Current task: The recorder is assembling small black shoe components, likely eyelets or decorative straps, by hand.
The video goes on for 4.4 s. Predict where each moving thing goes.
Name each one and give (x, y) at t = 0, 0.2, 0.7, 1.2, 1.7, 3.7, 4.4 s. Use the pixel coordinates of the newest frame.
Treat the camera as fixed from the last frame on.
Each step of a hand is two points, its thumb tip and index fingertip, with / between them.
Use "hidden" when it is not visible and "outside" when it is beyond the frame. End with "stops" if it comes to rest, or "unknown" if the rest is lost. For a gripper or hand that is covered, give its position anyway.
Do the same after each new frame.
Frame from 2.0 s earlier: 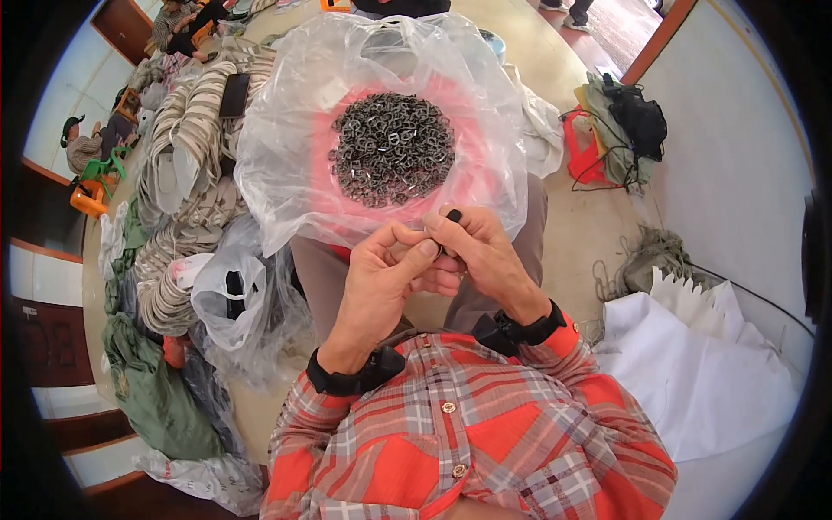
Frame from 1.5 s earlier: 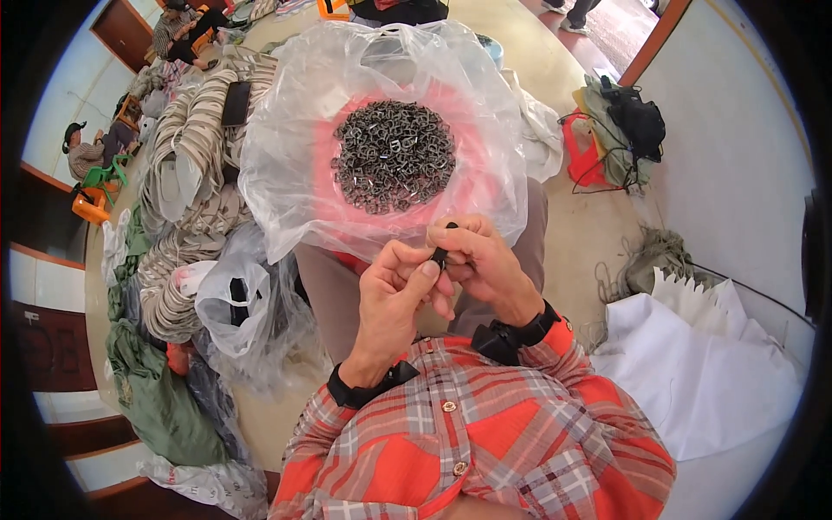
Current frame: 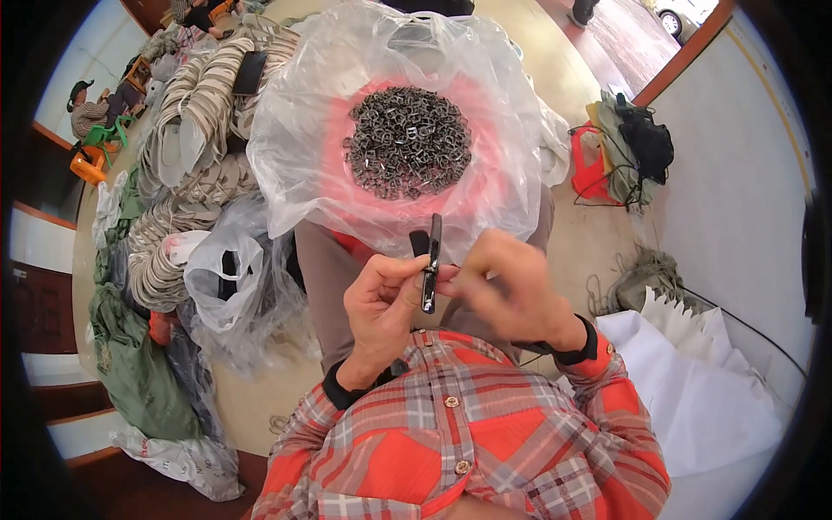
black strap with metal buckle: (430, 264) (421, 259) (414, 269) (429, 265) (428, 292) hidden hidden
left hand: (421, 275)/(423, 258) (411, 274)/(412, 258) (410, 277)/(408, 261) (413, 265)/(422, 263) (428, 296)/(435, 289) (204, 253)/(203, 247) (306, 127)/(305, 143)
right hand: (454, 283)/(465, 273) (430, 281)/(444, 261) (422, 292)/(428, 273) (416, 268)/(432, 266) (429, 299)/(441, 299) (386, 313)/(385, 300) (441, 275)/(440, 260)

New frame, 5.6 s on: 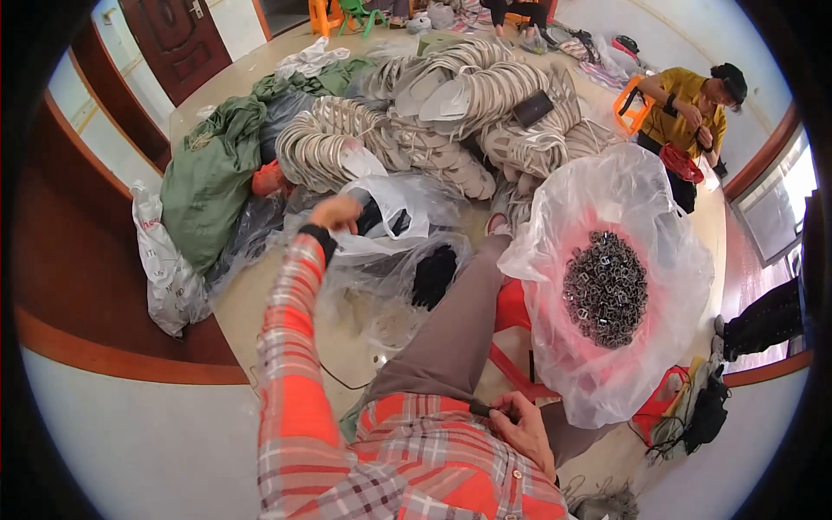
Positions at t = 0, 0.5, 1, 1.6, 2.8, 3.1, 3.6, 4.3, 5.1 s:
black strap with metal buckle: (482, 411) hidden hidden (544, 387) (528, 392) (524, 391) (519, 380) (469, 331) hidden
left hand: (359, 213)/(361, 219) (628, 189)/(631, 180) (471, 338)/(474, 325) (542, 389)/(550, 379) (526, 399)/(538, 384) (523, 401)/(536, 386) (520, 397)/(537, 370) (462, 322)/(472, 324) (425, 270)/(424, 271)
right hand: (494, 415)/(497, 406) (505, 395)/(505, 381) (523, 404)/(526, 382) (552, 402)/(563, 383) (544, 399)/(544, 393) (541, 402)/(549, 387) (531, 399)/(524, 401) (475, 359)/(470, 358) (486, 363)/(480, 365)

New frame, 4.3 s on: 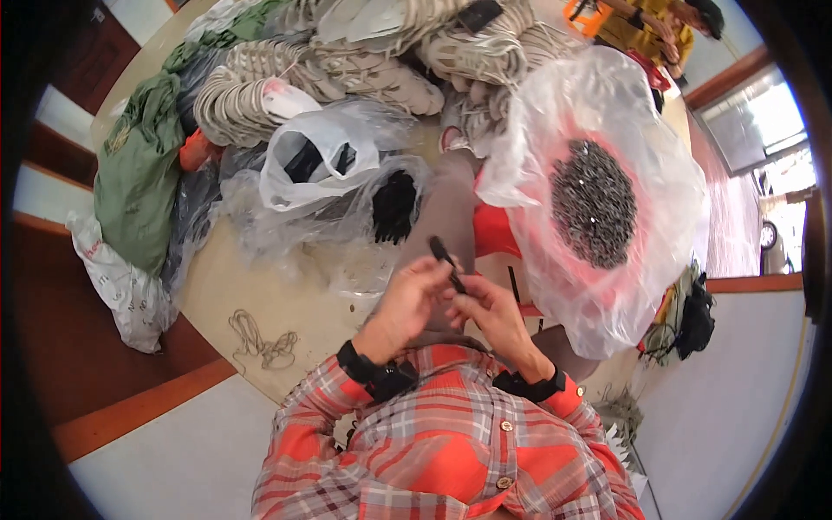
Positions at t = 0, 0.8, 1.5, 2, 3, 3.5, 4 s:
short black strap: hidden hidden hidden hidden (486, 333) (553, 334) (549, 319)
left hand: (437, 257)/(448, 257) (381, 202)/(380, 203) (309, 178)/(302, 178) (297, 159)/(301, 167) (461, 346)/(443, 349) (593, 206)/(588, 198) (576, 181)/(580, 172)
right hand: (461, 297)/(454, 296) (471, 295)/(464, 297) (465, 303)/(459, 304) (467, 305)/(459, 303) (503, 340)/(502, 313) (551, 364)/(556, 332) (551, 337)/(551, 318)

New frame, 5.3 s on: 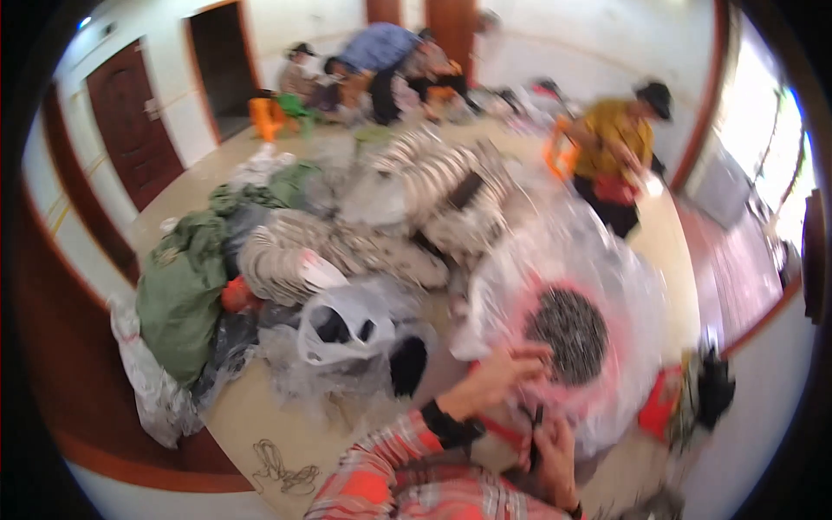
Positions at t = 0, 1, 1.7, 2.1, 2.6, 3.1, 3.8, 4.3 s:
short black strap: (536, 435) (535, 421) (535, 429) (516, 421) (518, 414) (522, 421) (538, 426) (534, 415)
left hand: (540, 364)/(548, 353) (527, 422)/(543, 405) (526, 424)/(535, 410) (520, 434)/(526, 420) (511, 426)/(511, 411) (533, 419)/(535, 409) (534, 429)/(546, 410) (525, 420)/(532, 416)
right hand: (534, 431)/(534, 418) (544, 428)/(536, 420) (543, 430)/(542, 422) (533, 430)/(536, 424) (518, 425)/(529, 418) (531, 422)/(544, 418) (547, 421)/(554, 423) (536, 417)/(542, 414)

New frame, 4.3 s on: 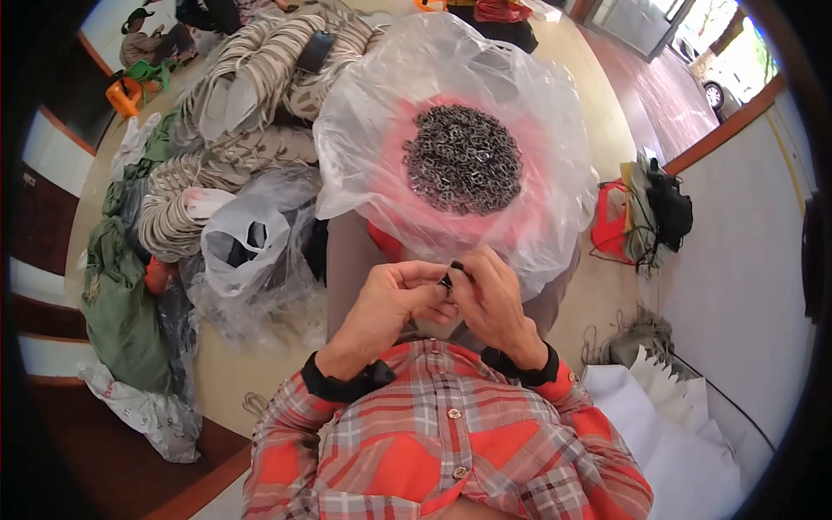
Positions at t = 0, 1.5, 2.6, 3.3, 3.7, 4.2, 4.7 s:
short black strap: (451, 274) (421, 313) (390, 307) (396, 308) (402, 307) (361, 323) (302, 277)
bundle of black straps: hidden hidden hidden (55, 254) (64, 298) (104, 327) (227, 289)
left hand: (441, 284)/(452, 276) (272, 279)/(280, 270) (74, 209)/(75, 227) (36, 259)/(54, 265) (56, 304)/(56, 308) (92, 349)/(94, 325) (238, 299)/(225, 296)
right hand: (455, 277)/(461, 271) (419, 289)/(418, 295) (377, 273)/(376, 279) (371, 279)/(372, 282) (380, 280)/(382, 282) (337, 297)/(341, 298) (287, 277)/(284, 244)

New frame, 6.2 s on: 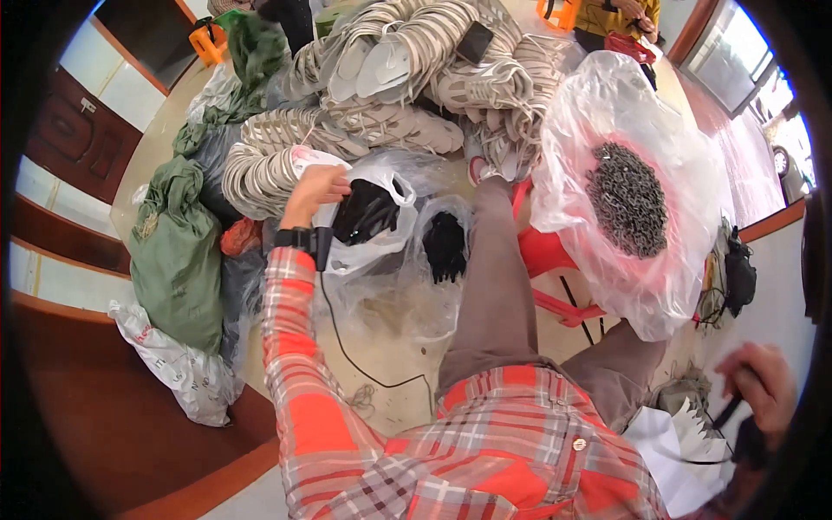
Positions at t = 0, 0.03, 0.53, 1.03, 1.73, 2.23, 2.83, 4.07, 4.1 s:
short black strap: (732, 404) (738, 411) (614, 326) (612, 307) (607, 303) (617, 297) (617, 301) (621, 303) (621, 306)
left hand: (344, 166)/(346, 174) (340, 171)/(342, 177) (602, 333)/(601, 315) (607, 318)/(608, 301) (601, 304)/(602, 296) (610, 308)/(605, 303) (611, 306)/(608, 319) stops
right hand: (740, 372)/(726, 376) (743, 385)/(730, 384) (622, 303)/(600, 293) (629, 297)/(610, 284) (613, 294)/(603, 295) (619, 295)/(618, 287) (621, 300)/(613, 296) (617, 301)/(615, 302) (618, 303)/(618, 302)

